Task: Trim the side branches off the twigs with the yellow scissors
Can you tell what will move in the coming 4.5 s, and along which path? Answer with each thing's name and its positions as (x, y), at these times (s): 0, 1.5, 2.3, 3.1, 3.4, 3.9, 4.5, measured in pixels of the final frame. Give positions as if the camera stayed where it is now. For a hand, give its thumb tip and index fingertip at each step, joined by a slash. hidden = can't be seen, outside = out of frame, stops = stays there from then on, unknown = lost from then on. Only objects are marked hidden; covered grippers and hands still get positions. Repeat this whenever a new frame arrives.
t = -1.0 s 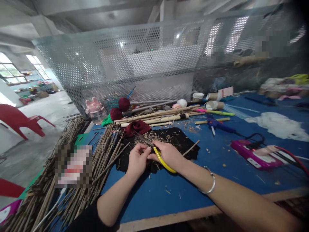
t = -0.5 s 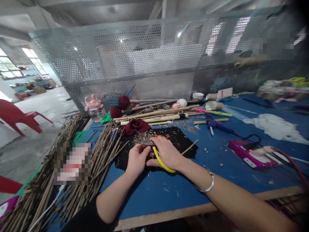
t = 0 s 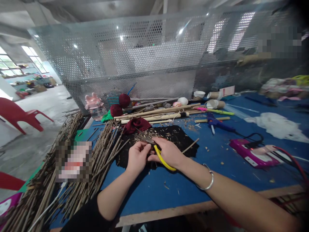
right hand: (148, 159)/(151, 142) (150, 158)/(153, 138) (150, 154)/(152, 143) (150, 156)/(152, 138) (149, 160)/(151, 138) (149, 157)/(151, 141) (150, 153)/(151, 143)

